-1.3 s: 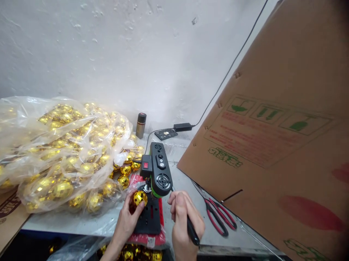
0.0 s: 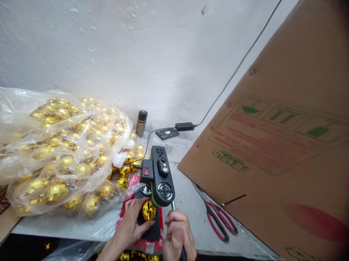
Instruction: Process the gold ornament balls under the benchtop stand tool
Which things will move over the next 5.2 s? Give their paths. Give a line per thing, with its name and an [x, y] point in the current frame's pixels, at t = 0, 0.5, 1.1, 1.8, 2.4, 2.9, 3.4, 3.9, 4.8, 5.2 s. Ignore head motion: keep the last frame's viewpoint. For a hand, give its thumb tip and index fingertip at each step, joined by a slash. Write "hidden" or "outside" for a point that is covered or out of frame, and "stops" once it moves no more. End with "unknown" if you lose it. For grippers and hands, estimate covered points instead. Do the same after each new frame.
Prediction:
gold faceted ornament ball: [122, 183] [122, 183] [122, 183] [122, 183] [125, 184] [128, 185] [143, 205] [148, 210] stops
drill press lever with black grip: [180, 241] [180, 241] [180, 242] [181, 248] [184, 246] [184, 245] [192, 243] [186, 245] [180, 248] [180, 250]
left hand: [150, 220]/[149, 200] [150, 220]/[150, 200] [150, 220]/[150, 201] [149, 218]/[149, 199] [126, 179]/[124, 177] [129, 185]/[128, 176] [144, 212]/[141, 196] [151, 217]/[150, 200] stops
right hand: [177, 226]/[165, 237] [176, 225]/[165, 237] [176, 225]/[165, 236] [179, 220]/[167, 232] [177, 219]/[168, 237] [177, 218]/[166, 234] [182, 212]/[170, 228] [177, 220]/[165, 230] [176, 226]/[163, 235] [178, 227]/[164, 235]

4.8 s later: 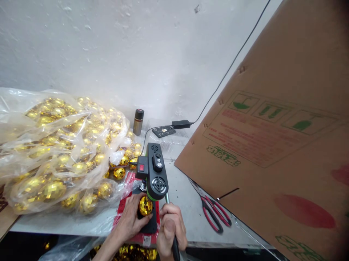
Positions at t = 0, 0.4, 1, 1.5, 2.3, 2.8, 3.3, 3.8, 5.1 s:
gold faceted ornament ball: [146, 206] [146, 205] [146, 206] [139, 220] hidden hidden hidden hidden hidden
gold faceted ornament ball: [119, 173] [119, 173] [119, 173] [119, 173] [128, 176] [126, 185] [141, 203] [144, 207] [146, 206]
drill press lever with black grip: [173, 238] [173, 239] [166, 238] [181, 231] [175, 234] [181, 231] [183, 230] [178, 235] [174, 237]
left hand: [148, 213]/[147, 198] [149, 213]/[147, 196] [149, 213]/[148, 196] [140, 229]/[138, 204] [133, 177]/[134, 171] [132, 181]/[132, 174] [143, 206]/[140, 192] [146, 212]/[147, 196] [145, 215]/[148, 200]
right hand: [170, 217]/[158, 226] [171, 218]/[158, 226] [167, 221]/[156, 227] [173, 205]/[161, 215] [169, 211]/[159, 220] [174, 205]/[162, 216] [175, 200]/[163, 215] [171, 210]/[161, 222] [170, 218]/[160, 228]

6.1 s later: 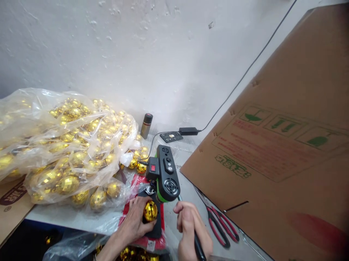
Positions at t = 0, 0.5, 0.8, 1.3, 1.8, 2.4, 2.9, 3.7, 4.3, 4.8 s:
gold faceted ornament ball: [151, 211] [122, 238] hidden hidden hidden hidden hidden hidden hidden hidden
gold faceted ornament ball: hidden hidden hidden [138, 195] [147, 210] [150, 210] [150, 211] [150, 210] [149, 211] hidden
drill press lever with black grip: [194, 236] [195, 234] [195, 233] [197, 231] [195, 237] [190, 240] [182, 240] [182, 241] [195, 234] [187, 239]
left hand: [148, 222]/[153, 204] [138, 185]/[142, 180] [154, 166]/[151, 166] [141, 192]/[139, 185] [149, 220]/[148, 200] [151, 218]/[152, 204] [151, 218]/[151, 204] [151, 218]/[150, 206] [149, 222]/[151, 204] [132, 176]/[133, 168]

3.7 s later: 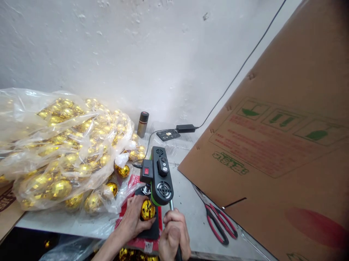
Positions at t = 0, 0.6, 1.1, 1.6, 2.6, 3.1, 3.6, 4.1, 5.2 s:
gold faceted ornament ball: [124, 171] [124, 171] [120, 172] [127, 186] [146, 210] [148, 209] [148, 209] [147, 210] [122, 242]
drill press lever with black grip: [177, 243] [190, 237] [182, 242] [191, 237] [187, 242] [178, 242] [177, 241] [177, 243] [182, 241]
left hand: [148, 218]/[148, 206] [147, 222]/[148, 204] [128, 176]/[129, 168] [131, 180]/[130, 175] [147, 218]/[146, 200] [146, 219]/[148, 203] [147, 219]/[149, 203] [148, 219]/[149, 202] [130, 220]/[133, 199]
right hand: [174, 225]/[162, 235] [180, 211]/[168, 223] [176, 215]/[162, 230] [181, 205]/[170, 224] [180, 212]/[166, 224] [176, 224]/[163, 235] [175, 224]/[162, 235] [175, 224]/[162, 235] [178, 211]/[165, 223]

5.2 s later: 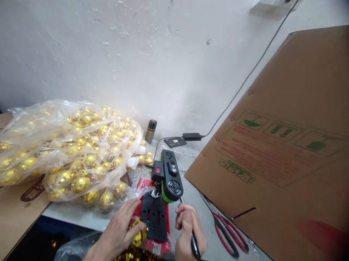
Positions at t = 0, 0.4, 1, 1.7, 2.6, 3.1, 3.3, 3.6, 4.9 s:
gold faceted ornament ball: [122, 190] [123, 192] [142, 195] [155, 213] [156, 212] [156, 212] [156, 212] [155, 213] hidden
drill press lever with black grip: [191, 236] [190, 236] [198, 227] [196, 234] [187, 241] [186, 241] [186, 242] [181, 243] [189, 231]
left hand: [139, 220]/[142, 201] [124, 192]/[124, 191] [144, 192]/[144, 187] [157, 220]/[156, 205] [157, 220]/[156, 207] [158, 220]/[157, 205] [158, 220]/[157, 205] [158, 219]/[157, 205] [138, 171]/[135, 168]
right hand: [187, 209]/[175, 220] [184, 213]/[173, 221] [191, 201]/[182, 222] [188, 209]/[177, 218] [184, 222]/[173, 230] [185, 220]/[173, 230] [183, 222]/[172, 230] [183, 222]/[171, 231] [186, 212]/[172, 223]

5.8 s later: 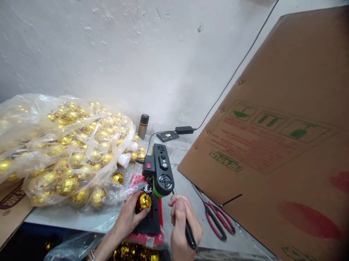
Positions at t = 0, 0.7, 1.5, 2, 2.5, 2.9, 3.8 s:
gold faceted ornament ball: [144, 202] [149, 207] [149, 208] [149, 208] [150, 207] [142, 218] hidden
gold faceted ornament ball: [118, 179] [118, 179] [118, 179] [118, 179] [118, 179] [118, 179] [135, 194]
drill press lever with black grip: [186, 227] [185, 230] [178, 231] [178, 231] [173, 232] [187, 227] [189, 223]
left hand: [147, 207]/[144, 193] [149, 215]/[151, 200] [149, 216]/[151, 204] [148, 217]/[151, 202] [150, 216]/[151, 202] [141, 230]/[143, 208] [138, 198]/[138, 186]
right hand: [179, 200]/[168, 214] [178, 206]/[169, 218] [174, 215]/[163, 225] [174, 216]/[163, 227] [169, 218]/[159, 227] [178, 202]/[167, 215] [180, 197]/[170, 217]

